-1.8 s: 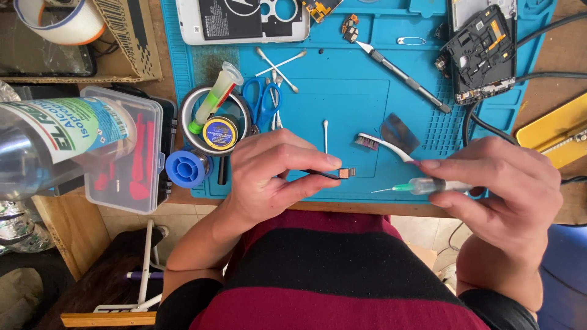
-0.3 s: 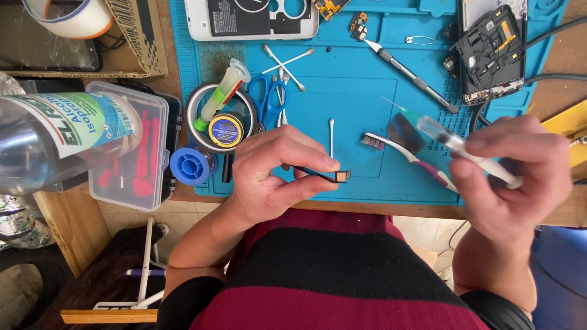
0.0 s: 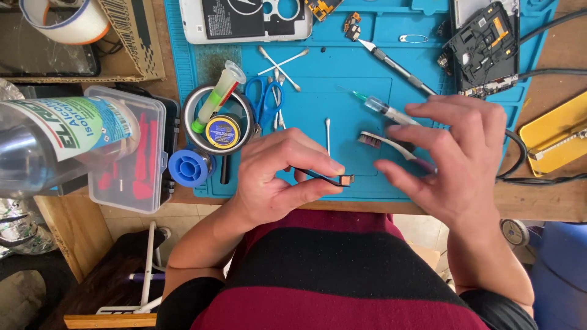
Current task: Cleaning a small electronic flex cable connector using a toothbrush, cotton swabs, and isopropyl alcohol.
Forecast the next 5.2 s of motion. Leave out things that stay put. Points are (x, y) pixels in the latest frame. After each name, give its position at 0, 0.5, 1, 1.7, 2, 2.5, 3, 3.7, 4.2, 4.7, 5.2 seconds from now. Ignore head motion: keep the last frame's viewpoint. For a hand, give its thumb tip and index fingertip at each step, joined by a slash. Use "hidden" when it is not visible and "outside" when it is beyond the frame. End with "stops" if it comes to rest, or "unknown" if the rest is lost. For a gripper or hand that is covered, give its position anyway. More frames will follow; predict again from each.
small copper flex cable connector: (346, 180) (356, 185) (369, 177) (382, 191) (383, 191) (389, 194) (363, 186) (360, 190) (361, 184) (361, 182) (349, 169)
left hand: (338, 187)/(336, 169) (343, 193)/(345, 176) (349, 187)/(342, 169) (338, 175)/(336, 166) (339, 177)/(338, 168) (330, 171)/(328, 160) (339, 187)/(333, 171) (342, 189)/(342, 180) (350, 192)/(350, 173) (353, 188)/(350, 174) (342, 176)/(335, 162)
right hand: (376, 165)/(395, 129) (359, 193)/(365, 169) (367, 181)/(380, 168) (376, 200)/(390, 183) (378, 200)/(392, 182) (386, 203)/(400, 183) (359, 194)/(373, 178) (359, 198)/(368, 179) (357, 192)/(367, 178) (359, 190)/(366, 175) (397, 158)/(414, 149)

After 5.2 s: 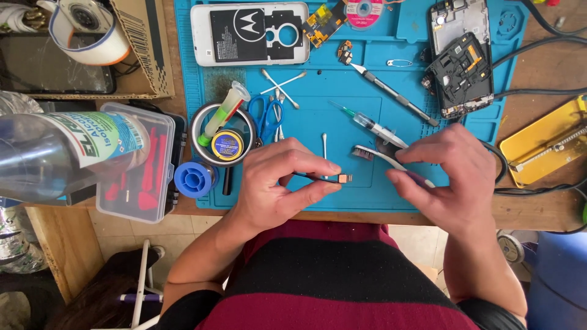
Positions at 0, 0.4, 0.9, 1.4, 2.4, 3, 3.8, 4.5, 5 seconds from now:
small copper flex cable connector: (345, 178) (344, 174) (340, 171) (340, 173) (340, 179) (332, 180) (314, 179) (315, 183) (315, 183)
black curved tweezers: (312, 177) (311, 172) (306, 170) (306, 170) (306, 175) (302, 177) (293, 175) stops
purple and white toothbrush: (401, 168) (401, 168) (404, 170) (410, 183) (395, 190) (396, 183) (387, 181) (381, 188) (379, 189)
left hand: (339, 185)/(332, 172) (338, 180)/(334, 165) (334, 175)/(331, 162) (335, 179)/(329, 166) (333, 183)/(331, 170) (333, 185)/(326, 172) (318, 182)/(311, 169) (316, 185)/(312, 173) (316, 188)/(312, 172)
right hand: (388, 169)/(403, 161) (394, 169)/(414, 156) (395, 172)/(416, 166) (401, 192)/(423, 179) (390, 195)/(404, 182) (392, 186)/(413, 178) (376, 188)/(399, 180) (371, 193)/(393, 186) (369, 194)/(391, 185)

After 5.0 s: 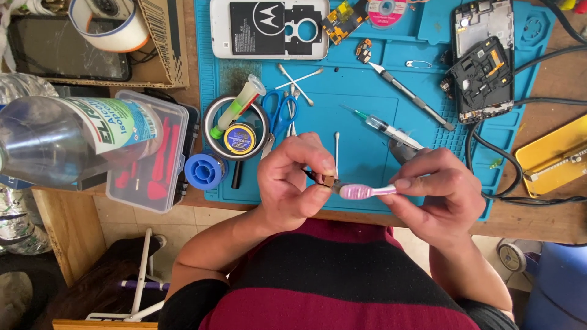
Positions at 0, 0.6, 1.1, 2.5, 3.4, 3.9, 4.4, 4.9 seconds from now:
small copper flex cable connector: (329, 181) (331, 184) (332, 186) (333, 188) (306, 181) (306, 181) (307, 183) (316, 184)
black curved tweezers: (311, 173) (312, 177) (315, 177) (317, 179) (294, 176) (292, 178) (292, 179) (298, 179)
purple and white toothbrush: (393, 190) (395, 186) (391, 193) (389, 193) (418, 142) (394, 130) stops
white cotton swab: (337, 154) (337, 154) (337, 154) (337, 154) (337, 154) (337, 154) (350, 164) (364, 174)
left hand: (331, 186)/(326, 170) (332, 188)/(329, 173) (334, 189)/(331, 174) (334, 192)/(334, 176) (303, 184)/(304, 167) (302, 185)/(303, 169) (303, 186)/(302, 171) (314, 189)/(310, 172)
right hand: (381, 194)/(405, 187) (382, 189)/(409, 184) (382, 199)/(404, 192) (379, 202)/(401, 191) (414, 144)/(439, 148) (353, 160)/(357, 173) (347, 165)/(341, 168) (368, 178)/(373, 177)

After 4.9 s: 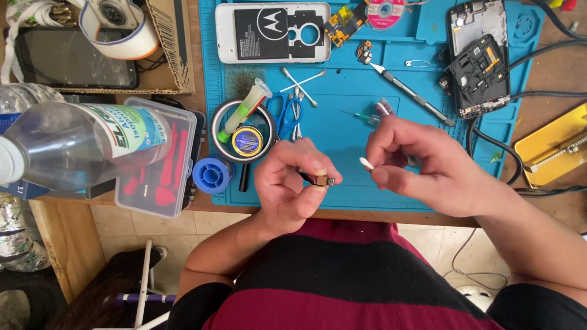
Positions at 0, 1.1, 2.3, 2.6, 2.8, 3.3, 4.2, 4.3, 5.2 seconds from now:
small copper flex cable connector: (325, 181) (344, 186) (342, 186) (341, 187) (345, 186) (353, 182) (351, 188) (354, 186) (359, 187)
black curved tweezers: (306, 177) (327, 181) (328, 181) (326, 182) (328, 181) (326, 178) (326, 180) (327, 180) (334, 182)
white cotton swab: (371, 169) (380, 171) (371, 183) (373, 175) (377, 172) (369, 180) (387, 182) (384, 191) (388, 190)
left hand: (322, 185)/(317, 169) (342, 188)/(335, 174) (343, 190)/(336, 175) (340, 190)/(336, 176) (344, 190)/(337, 175) (355, 179)/(346, 173) (354, 189)/(345, 179) (355, 190)/(344, 178) (361, 190)/(352, 180)
right hand: (374, 174)/(379, 173) (372, 184)/(384, 174) (364, 193)/(374, 185) (368, 186)/(378, 178) (373, 183)/(382, 173) (378, 194)/(372, 181) (383, 186)/(379, 179) (385, 200)/(375, 187) (383, 198)/(384, 187)

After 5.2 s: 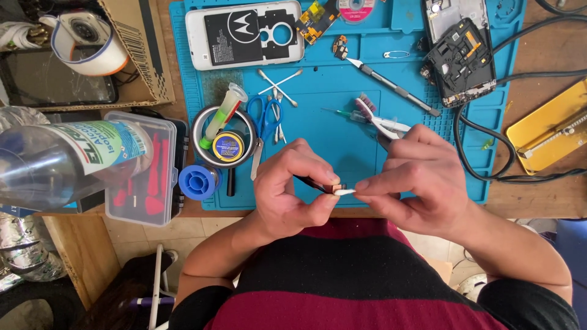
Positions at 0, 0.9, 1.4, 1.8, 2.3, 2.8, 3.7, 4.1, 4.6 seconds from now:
small copper flex cable connector: (338, 187) (331, 190) (336, 192) (338, 193) (343, 191) (359, 177) (362, 176) (359, 176) (353, 185)
black curved tweezers: (312, 183) (311, 184) (314, 184) (315, 185) (315, 182) (310, 176) (322, 175) (321, 175) (317, 175)
white cotton swab: (358, 191) (381, 159) (382, 154) (374, 152) (362, 149) (379, 135) (379, 139) (377, 142) (369, 146)
left hand: (340, 190)/(330, 180) (334, 191)/(325, 179) (339, 194)/(334, 180) (337, 194)/(335, 181) (337, 195)/(334, 180) (336, 184)/(333, 171) (358, 184)/(356, 163) (355, 177)/(351, 166) (351, 184)/(346, 178)
right hand: (363, 197)/(364, 185) (405, 168)/(396, 166) (342, 192)/(357, 174) (343, 196)/(353, 176) (349, 200)/(349, 183) (364, 184)/(366, 169) (364, 183)/(372, 171) (362, 183)/(368, 171) (355, 191)/(361, 177)

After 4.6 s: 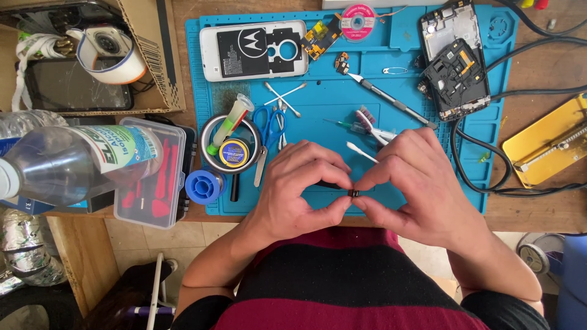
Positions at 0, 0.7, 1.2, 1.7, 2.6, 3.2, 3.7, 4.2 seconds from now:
small copper flex cable connector: (353, 193) (352, 199) (323, 179) (324, 188) (328, 192) (330, 192) (348, 198) (362, 201)
white cotton swab: (369, 157) (367, 156) (369, 184) (353, 192) (353, 189) (357, 190) (367, 173) (363, 166)
left hand: (351, 192)/(347, 186) (357, 208)/(352, 193) (327, 188)/(325, 172) (330, 198)/(327, 179) (336, 201)/(332, 183) (339, 201)/(333, 184) (354, 206)/(350, 194) (360, 211)/(361, 194)
right hand: (355, 199)/(361, 186) (351, 214)/(357, 186) (384, 192)/(379, 169) (361, 200)/(356, 186) (361, 189)/(362, 184) (363, 190)/(362, 184) (364, 175)/(373, 168) (381, 198)/(361, 181)

